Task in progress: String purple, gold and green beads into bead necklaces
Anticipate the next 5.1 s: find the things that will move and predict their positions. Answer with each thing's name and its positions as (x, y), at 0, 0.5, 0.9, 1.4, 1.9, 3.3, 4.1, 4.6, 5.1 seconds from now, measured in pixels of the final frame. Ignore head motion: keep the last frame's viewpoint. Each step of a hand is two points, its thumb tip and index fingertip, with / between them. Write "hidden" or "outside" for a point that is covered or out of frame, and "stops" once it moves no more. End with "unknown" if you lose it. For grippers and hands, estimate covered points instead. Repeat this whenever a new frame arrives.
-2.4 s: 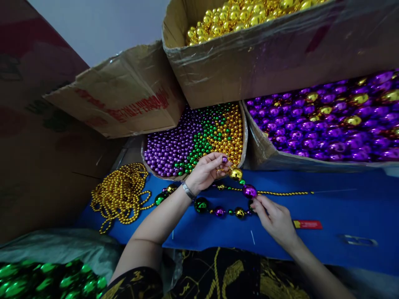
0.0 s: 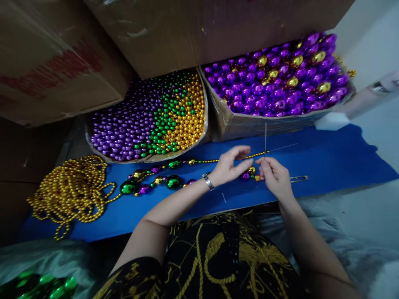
purple, gold and green bead necklace: (174, 183) (174, 183) (175, 183) (175, 182) (175, 182) (174, 184) (164, 190) (152, 189) (115, 228)
long beading needle: (266, 138) (284, 130) (318, 125) (257, 145) (247, 147) (239, 149) (254, 136) (259, 136) (264, 136)
small purple bead: hidden hidden (246, 167) (246, 167) hidden hidden (245, 169) (215, 185) (215, 185)
left hand: (253, 163)/(253, 151) (262, 176)/(266, 166) (232, 178)/(232, 175) (259, 161)/(258, 157) (258, 159)/(250, 160) (246, 158)/(242, 161) (244, 181)/(240, 173) (214, 173)/(213, 170) (215, 180)/(214, 167)
right hand: (261, 162)/(254, 163) (275, 152)/(268, 156) (302, 146)/(292, 149) (256, 164)/(251, 168) (255, 164)/(247, 166) (261, 162)/(257, 160) (252, 159)/(251, 161) unknown

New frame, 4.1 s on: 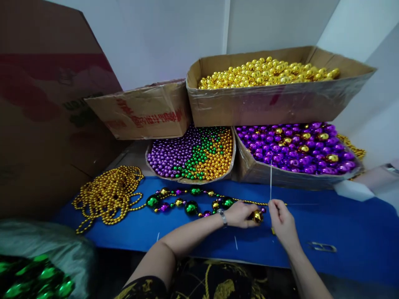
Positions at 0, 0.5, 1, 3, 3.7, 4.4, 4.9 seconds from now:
purple, gold and green bead necklace: (191, 208) (180, 205) (171, 215) stops
long beading needle: (271, 183) (276, 183) (281, 184) hidden (209, 213) (210, 214) (206, 200)
small purple bead: (262, 210) (232, 219) (232, 219) (232, 219) hidden hidden hidden
large green bead: hidden hidden hidden (51, 222) (184, 194) (192, 202) (214, 209)
left hand: (260, 227)/(255, 217) (230, 211)/(229, 207) (234, 213)/(233, 202) (62, 219)/(76, 197) (179, 182)/(191, 187) (196, 201)/(195, 191) (201, 200)/(203, 187)

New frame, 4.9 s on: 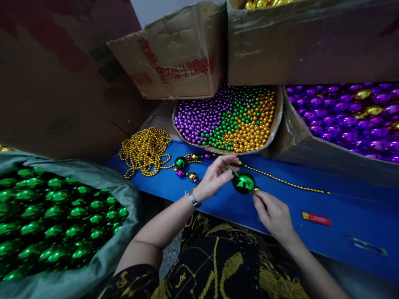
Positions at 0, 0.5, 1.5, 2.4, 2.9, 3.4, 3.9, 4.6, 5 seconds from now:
long beading needle: (236, 173) (251, 167) (272, 178) (301, 181) (310, 173) (282, 173) (279, 178) stops
large green bead: (244, 183) (263, 184) (278, 186) (297, 195) (296, 195) (290, 194) (288, 195) (285, 195) (284, 194)
large purple bead: hidden hidden hidden hidden (308, 145) (274, 156) (269, 160) (276, 162) (275, 162)
left hand: (235, 172)/(237, 159) (238, 143)/(240, 145) (278, 174)/(277, 169) (362, 139)/(359, 136) (315, 153)/(318, 138) (276, 163)/(280, 149) (271, 169)/(284, 157) (286, 169)/(276, 159) (285, 170)/(274, 159)
right hand: (256, 198)/(251, 194) (273, 197)/(269, 195) (283, 197)/(280, 196) (309, 193)/(296, 189) (313, 196)/(302, 189) (299, 196)/(291, 187) (300, 197)/(293, 190) (291, 196)/(286, 189) (290, 195)/(286, 188)

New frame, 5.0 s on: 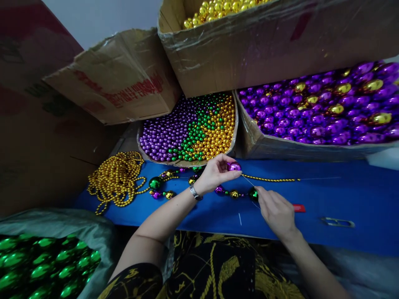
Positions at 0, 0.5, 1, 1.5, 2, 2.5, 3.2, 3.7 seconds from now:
long beading needle: (249, 181) (250, 184) (244, 169) (245, 170) (263, 179) (262, 183) (249, 175) (248, 173)
large purple bead: (234, 168) (243, 176) (257, 183) (256, 183) (269, 183) (265, 188) (259, 187) (258, 186)
small gold bead: hidden hidden hidden (233, 157) (259, 173) hidden hidden hidden
small green bead: hidden hidden hidden hidden hidden hidden (210, 129) (238, 162)
left hand: (242, 175)/(234, 164) (242, 177)/(239, 166) (222, 143)/(226, 143) (232, 156)/(233, 153) (262, 176)/(260, 170) (259, 174)/(259, 171) (211, 133)/(213, 131) (236, 163)/(238, 157)
right hand: (259, 194)/(254, 188) (258, 195)/(253, 189) (262, 193)/(259, 190) (263, 194)/(258, 191) (273, 191)/(268, 189) (267, 194)/(264, 197) (263, 194)/(259, 196) (263, 196)/(259, 195)

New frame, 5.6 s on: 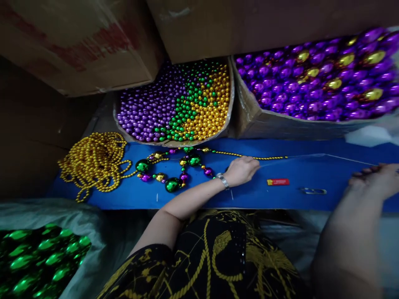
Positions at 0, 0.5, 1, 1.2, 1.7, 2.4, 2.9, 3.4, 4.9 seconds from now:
purple, gold and green bead necklace: (184, 174) (198, 169) (217, 189) (220, 188) (233, 186) (229, 184) (214, 179) (211, 200) hidden
long beading needle: hidden (321, 176) (319, 189) stops
large green bead: hidden (242, 181) (241, 183) (240, 182) (246, 181) (251, 181) (246, 181) (239, 184) (234, 216)
large purple bead: hidden (254, 167) (250, 169) (246, 167) (253, 164) (253, 165) (240, 169) (230, 172) hidden
left hand: (261, 168)/(259, 171) (278, 150)/(271, 155) (281, 144)/(275, 150) (278, 142)/(271, 148) (274, 141)/(268, 145) (279, 149)/(269, 153) (265, 134)/(254, 139) (268, 148)/(260, 152) (262, 181)/(253, 183)

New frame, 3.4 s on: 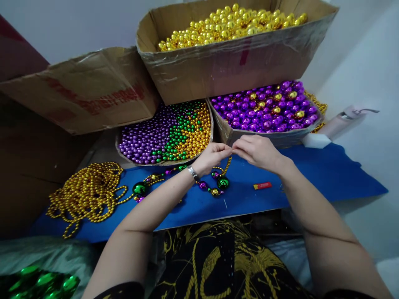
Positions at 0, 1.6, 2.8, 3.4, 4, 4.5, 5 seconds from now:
purple, gold and green bead necklace: (199, 184) (174, 189) (171, 180) (170, 179) stops
large green bead: (223, 183) (217, 195) (213, 188) (207, 186) (208, 187) (208, 187) (204, 186)
left hand: (237, 151)/(234, 156) (240, 177)/(234, 181) (220, 170)/(223, 165) (216, 166)/(221, 162) (221, 174)/(229, 172) (217, 173)/(226, 170) (214, 171)/(220, 167)
right hand: (233, 151)/(235, 152) outside/(202, 6) (223, 177)/(222, 179) (224, 166)/(223, 169) (223, 174)/(215, 174) (220, 177)/(218, 179) (221, 171)/(222, 175)

